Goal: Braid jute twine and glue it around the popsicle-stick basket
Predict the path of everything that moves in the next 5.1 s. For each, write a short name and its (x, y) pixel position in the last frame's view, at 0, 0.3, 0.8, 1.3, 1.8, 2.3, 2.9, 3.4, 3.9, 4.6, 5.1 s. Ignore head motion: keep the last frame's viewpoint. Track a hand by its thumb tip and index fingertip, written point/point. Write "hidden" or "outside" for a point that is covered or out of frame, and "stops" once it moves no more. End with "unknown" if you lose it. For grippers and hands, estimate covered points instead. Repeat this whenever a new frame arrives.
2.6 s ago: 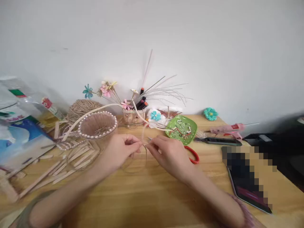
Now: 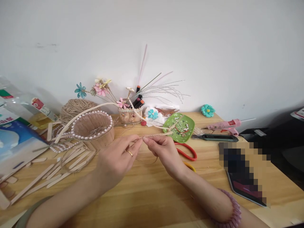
partly braided jute twine: (145, 137) (144, 140) (133, 148) (135, 142) (138, 143) (139, 138) (141, 136) (146, 141) (146, 142) (146, 137) (140, 151)
left hand: (137, 146)/(143, 143) (131, 151)/(130, 154) (142, 139)/(141, 147) (138, 135)/(138, 139) (139, 152)/(140, 156) (138, 140)/(136, 146) (140, 136)/(136, 145) (145, 142)/(142, 151) (146, 147)/(141, 149) (137, 149)/(145, 144) (140, 141)/(141, 136)
right hand: (142, 137)/(146, 150) (145, 137)/(147, 146) (135, 158)/(141, 168) (136, 151)/(143, 165) (141, 150)/(142, 158) (144, 144)/(147, 149) (142, 140)/(139, 139) (146, 135)/(151, 145) (146, 140)/(151, 147) (142, 139)/(142, 147) (136, 161)/(139, 169)

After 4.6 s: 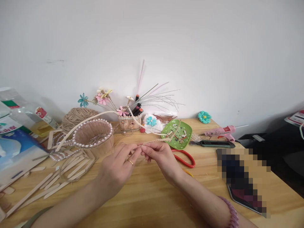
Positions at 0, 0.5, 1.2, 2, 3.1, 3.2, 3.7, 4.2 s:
partly braided jute twine: (143, 144) (138, 158) (133, 151) (137, 147) (143, 148) (143, 148) (141, 146) (142, 145)
left hand: (135, 156)/(143, 151) (138, 148)/(139, 144) (135, 144)/(136, 142) (135, 152)/(133, 157) (143, 152)/(142, 157) (144, 152)/(143, 158) (141, 150)/(138, 157) (143, 154)/(140, 155)
right hand: (140, 146)/(140, 154) (135, 168)/(137, 177) (133, 158)/(140, 168) (141, 152)/(142, 157) (141, 145)/(142, 157) (143, 144)/(143, 156) (140, 149)/(142, 153) (142, 146)/(144, 152)

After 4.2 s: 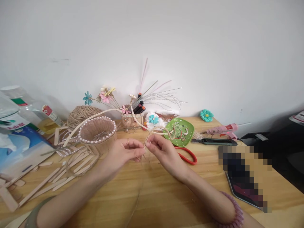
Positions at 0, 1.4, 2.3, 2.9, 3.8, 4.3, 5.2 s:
partly braided jute twine: (145, 142) (141, 141) (126, 127) (124, 123) (126, 123) (145, 137) (142, 134)
left hand: (147, 150)/(144, 151) (148, 133)/(148, 136) (107, 74)/(113, 75) unknown
right hand: (145, 143)/(147, 148) (138, 156)/(137, 167) (136, 159)/(139, 173) (140, 159)/(142, 174) (140, 164)/(143, 182) (148, 153)/(146, 166) (155, 142)/(158, 149)

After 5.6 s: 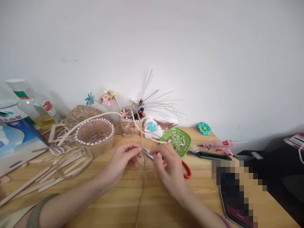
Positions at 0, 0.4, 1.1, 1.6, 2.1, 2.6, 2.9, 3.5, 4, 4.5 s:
partly braided jute twine: (143, 143) (144, 144) (144, 143) (151, 144) (149, 142) (147, 143) (143, 144) (143, 143) (142, 142) (143, 139)
left hand: (144, 148)/(143, 152) (144, 153)/(144, 157) (147, 157)/(144, 162) (149, 163)/(144, 164) (140, 159)/(147, 158) (148, 145)/(147, 153) (144, 143)/(143, 150) (141, 166)/(146, 163) (141, 159)/(141, 164) (142, 153)/(140, 158)
right hand: (152, 155)/(147, 157) (143, 160)/(137, 157) (145, 153)/(146, 161) (150, 150)/(151, 158) (147, 152)/(146, 163) (140, 159)/(146, 172) (138, 161)/(143, 174) (141, 159)/(144, 169) (144, 159)/(145, 166) (146, 154)/(146, 160)

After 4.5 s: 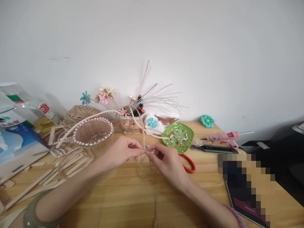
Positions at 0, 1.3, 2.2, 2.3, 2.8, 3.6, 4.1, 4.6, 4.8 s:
partly braided jute twine: (143, 136) (158, 137) (181, 142) (184, 143) (188, 147) (155, 141) (152, 141) (154, 142) (155, 142)
left hand: (144, 150)/(142, 156) (153, 157)/(151, 162) (127, 183)/(144, 176) (128, 186)/(146, 177) (137, 196)/(146, 186) (144, 153)/(141, 161) (143, 151)/(141, 157) (145, 153)/(142, 157) (146, 159)/(143, 161)
right hand: (147, 151)/(148, 157) (158, 139)/(156, 143) (204, 116)/(207, 125) (207, 116)/(211, 125) (210, 119)/(216, 128) (152, 151)/(151, 151) (144, 154)/(141, 159) (144, 150)/(148, 157) (144, 151)/(149, 158)

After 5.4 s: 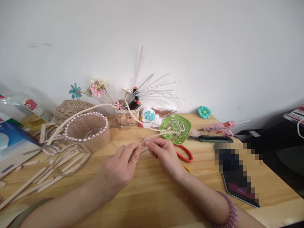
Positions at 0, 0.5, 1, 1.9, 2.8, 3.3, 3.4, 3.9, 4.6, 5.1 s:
partly braided jute twine: (154, 136) (153, 137) (137, 129) (149, 127) (144, 128) (162, 131) (164, 130) (151, 136) stops
left hand: (133, 154)/(141, 147) (148, 146)/(147, 137) (144, 126)/(140, 134) (143, 149)/(146, 152) (144, 137)/(143, 139) (157, 150)/(156, 157) (160, 156)/(157, 163) (148, 146)/(148, 152) (146, 146)/(144, 153) (142, 146)/(147, 148)
right hand: (144, 142)/(144, 151) (146, 153)/(149, 163) (141, 150)/(142, 162) (148, 148)/(151, 160) (147, 155)/(142, 157) (160, 131)/(160, 142) (161, 135)/(161, 146) (144, 149)/(144, 156) (147, 148)/(145, 152) (145, 140)/(147, 149)

